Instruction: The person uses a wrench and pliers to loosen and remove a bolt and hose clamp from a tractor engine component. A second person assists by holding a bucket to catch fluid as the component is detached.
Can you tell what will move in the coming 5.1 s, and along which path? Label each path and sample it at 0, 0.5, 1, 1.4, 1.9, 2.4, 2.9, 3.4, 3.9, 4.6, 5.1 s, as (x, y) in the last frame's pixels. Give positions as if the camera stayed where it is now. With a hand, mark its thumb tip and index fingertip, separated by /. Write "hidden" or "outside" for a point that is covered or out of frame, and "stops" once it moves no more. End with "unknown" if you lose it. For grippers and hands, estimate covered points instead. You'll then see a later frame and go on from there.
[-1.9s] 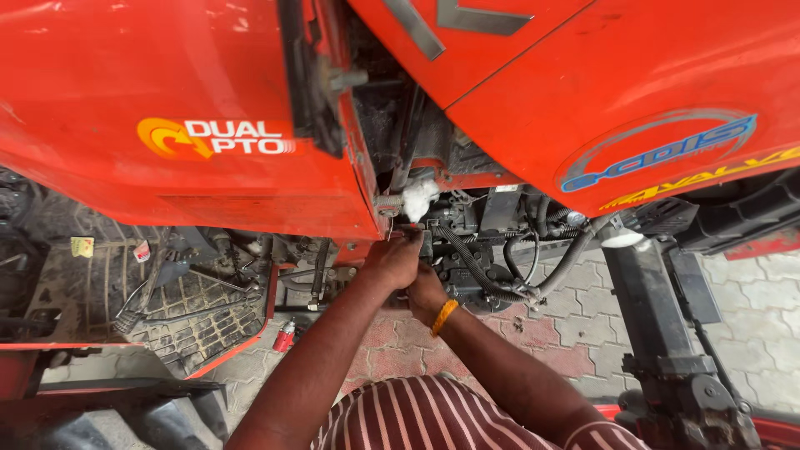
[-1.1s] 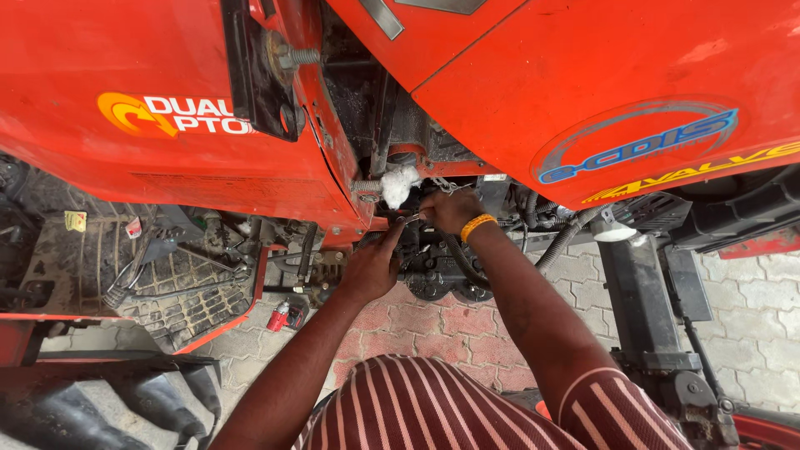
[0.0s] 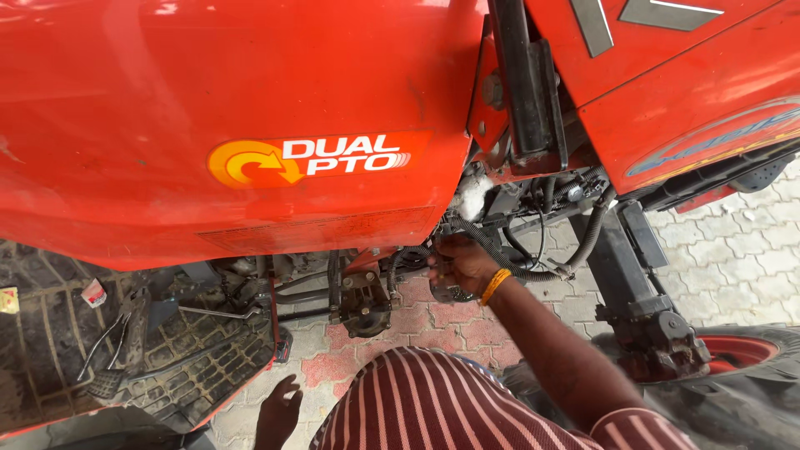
small silver combination wrench: (438, 256) (455, 244) (474, 230) (530, 287) (511, 295) (523, 245) hidden hidden hidden hidden hidden
left hand: (306, 382)/(296, 363) (324, 364)/(319, 354) (442, 254)/(439, 235) (412, 238)/(417, 214) (411, 232)/(411, 210) (408, 231)/(412, 207) (426, 225)/(421, 216) (425, 241)/(425, 218) (423, 244)/(426, 224) (423, 246)/(424, 231) (426, 236)/(421, 225)
right hand: (437, 242)/(434, 245) (463, 238)/(451, 232) (487, 233)/(484, 228) (542, 293)/(532, 295) (521, 297)/(512, 305) (511, 260)/(500, 271) (429, 193)/(430, 184) (431, 204)/(429, 198) (431, 176)/(431, 173) (432, 205)/(430, 200) (433, 175)/(428, 183)

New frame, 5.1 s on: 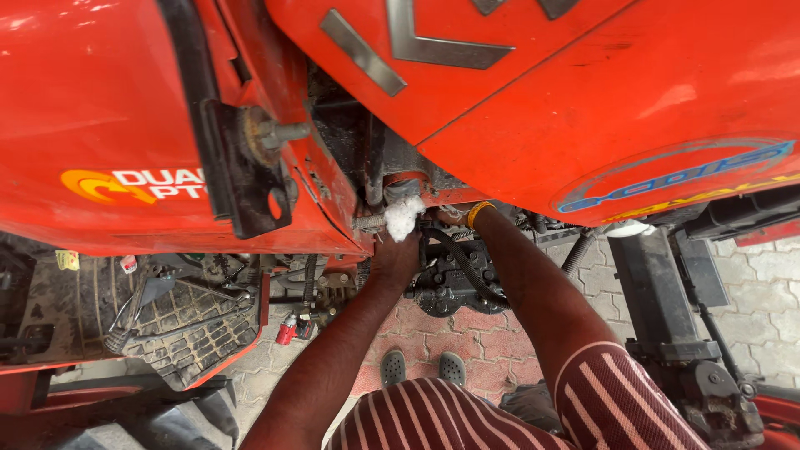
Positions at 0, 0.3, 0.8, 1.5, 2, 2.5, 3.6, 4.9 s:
small silver combination wrench: hidden hidden hidden hidden (436, 228) (434, 244) (436, 239) (432, 282)
left hand: (416, 243)/(413, 230) (414, 251)/(410, 222) (411, 231)/(407, 208) (411, 226)/(408, 206) (408, 229)/(406, 211) (409, 229)/(409, 212) (408, 271)/(406, 250) (398, 278)/(395, 262)
right hand: (430, 180)/(428, 187) (423, 215)/(423, 198) (424, 225)/(427, 204) (423, 221)/(421, 211) (420, 231)/(434, 234) (427, 245)/(428, 232) (426, 245)/(426, 237) (442, 291)/(437, 281)

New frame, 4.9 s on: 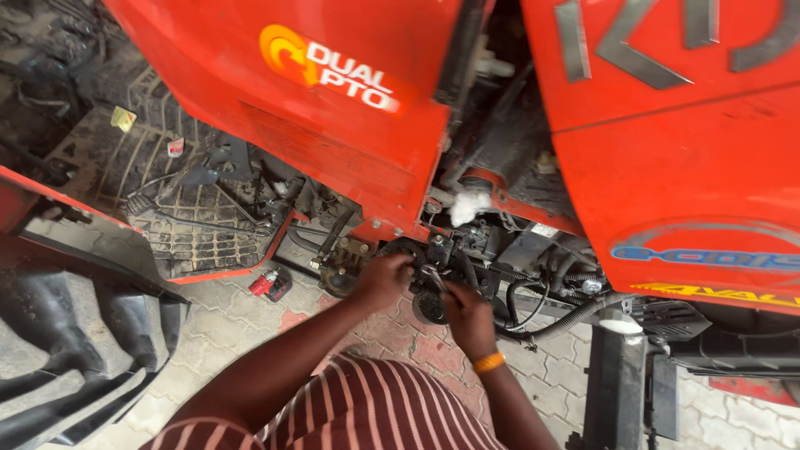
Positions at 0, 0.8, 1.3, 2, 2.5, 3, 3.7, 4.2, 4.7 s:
small silver combination wrench: (440, 283) (412, 251) (420, 253) (417, 246) (433, 249) (434, 254) (424, 251) (416, 250) (423, 256)
long double-ended ring spanner: (236, 204) (236, 204) (236, 204) (236, 204) (236, 204) (223, 201) (258, 292) (431, 294) (475, 301)
left hand: (413, 265)/(415, 250) (399, 239)/(405, 247) (396, 239)/(403, 242) (394, 225)/(403, 232) (218, 220)/(210, 215) (248, 203)/(234, 198) (275, 302)/(266, 284) (433, 310)/(431, 308) (416, 255)/(417, 261)
right hand: (445, 294)/(445, 284) (417, 269)/(424, 271) (439, 270)/(442, 282) (443, 258)/(443, 276) (445, 243)/(451, 266) (434, 248)/(442, 268) (446, 266)/(448, 277) (441, 302)/(432, 280) (457, 278)/(449, 288)

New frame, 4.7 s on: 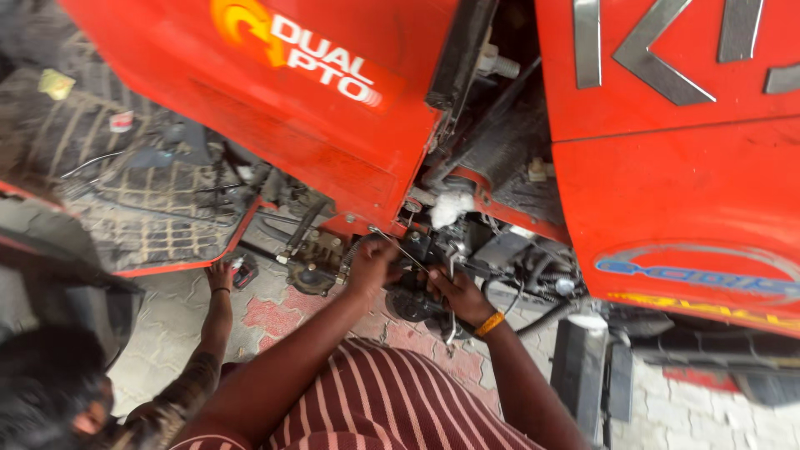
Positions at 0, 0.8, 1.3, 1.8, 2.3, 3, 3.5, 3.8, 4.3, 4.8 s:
long double-ended ring spanner: (451, 295) (459, 310) (459, 299) (471, 295) (495, 308) (490, 310) (485, 304) (480, 302) (476, 303) (473, 296)
left hand: (392, 246)/(393, 252) (397, 238)/(400, 242) (396, 242)/(398, 246) (388, 231)/(401, 238) (388, 229)/(407, 233) (384, 232)/(405, 237) (386, 233)/(402, 240) (386, 234)/(405, 240) (384, 230)/(403, 238) (420, 242)/(433, 255)
right hand: (435, 271)/(426, 281) (432, 285)/(439, 285) (430, 287)/(434, 284) (442, 277)/(445, 273) (479, 275)/(468, 277) (478, 285)/(462, 299) (477, 281)/(470, 294) (470, 280)/(462, 291) (469, 278)/(463, 289) (461, 278)/(457, 284)

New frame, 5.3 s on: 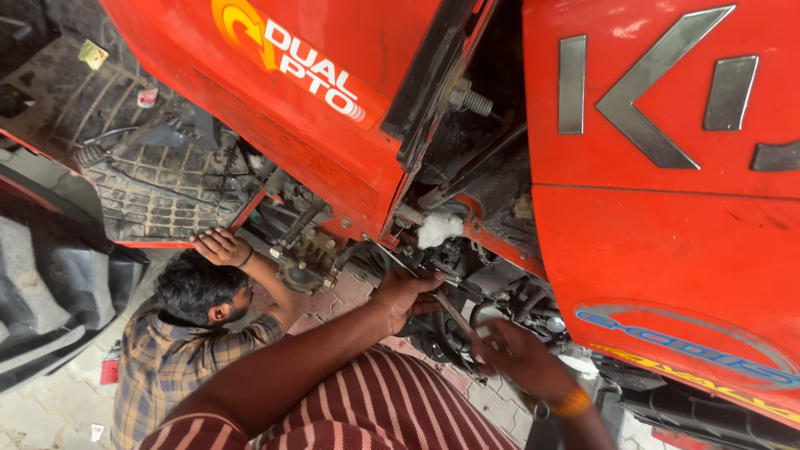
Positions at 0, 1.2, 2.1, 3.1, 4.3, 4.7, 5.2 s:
small silver combination wrench: (396, 260) (393, 255) (385, 248) (386, 249) (380, 252) (362, 254) (374, 246)
long double-ended ring spanner: (475, 335) (480, 320) (458, 315) (451, 321) (458, 314) (452, 314) (464, 322)
left hand: (440, 276)/(439, 281) (428, 260)/(429, 271) (401, 249)/(404, 253) (401, 252)/(404, 254) (393, 253)/(402, 260) (381, 252)/(389, 261) (398, 259)/(398, 261)
right hand: (482, 348)/(476, 340) (580, 360)/(566, 391) (566, 372)/(554, 408) (540, 404)/(540, 425) (577, 360)/(567, 393) (564, 362)/(557, 389) (534, 358)/(528, 381)

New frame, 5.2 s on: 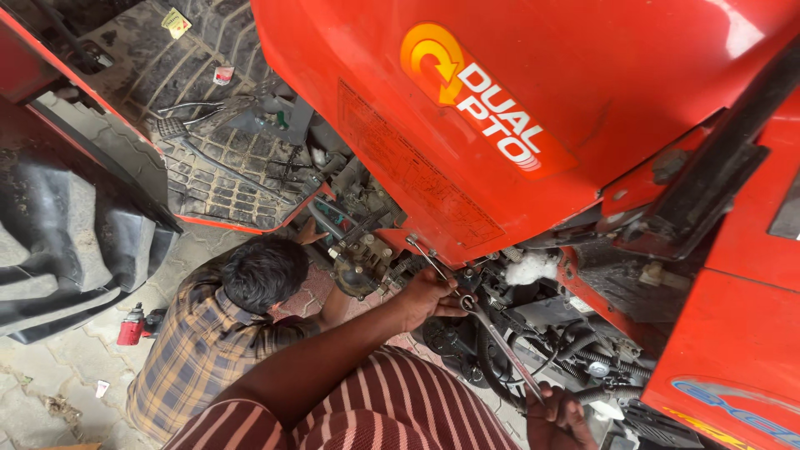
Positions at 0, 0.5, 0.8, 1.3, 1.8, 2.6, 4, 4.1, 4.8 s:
small silver combination wrench: (432, 262) (431, 259) (434, 255) (435, 255) (423, 239) hidden (262, 254) (274, 251) (389, 285)
long double-ended ring spanner: (508, 352) (505, 345) (516, 338) (512, 333) (451, 284) (229, 229) (285, 170) stops
left hand: (455, 281)/(455, 282) (453, 271)/(458, 277) (455, 266)/(462, 267) (467, 278)/(472, 291) (415, 231)/(436, 251) (384, 228)/(402, 231) (272, 262)/(276, 278) (284, 262)/(284, 278) (385, 288)/(385, 277)
right hand: (578, 403)/(567, 424) (588, 410)/(571, 428) (596, 398)/(583, 413) (603, 364)/(597, 376) (445, 349)/(492, 360) (206, 214)/(258, 227) (266, 225)/(265, 187) (279, 235)/(277, 199) (402, 304)/(404, 297)

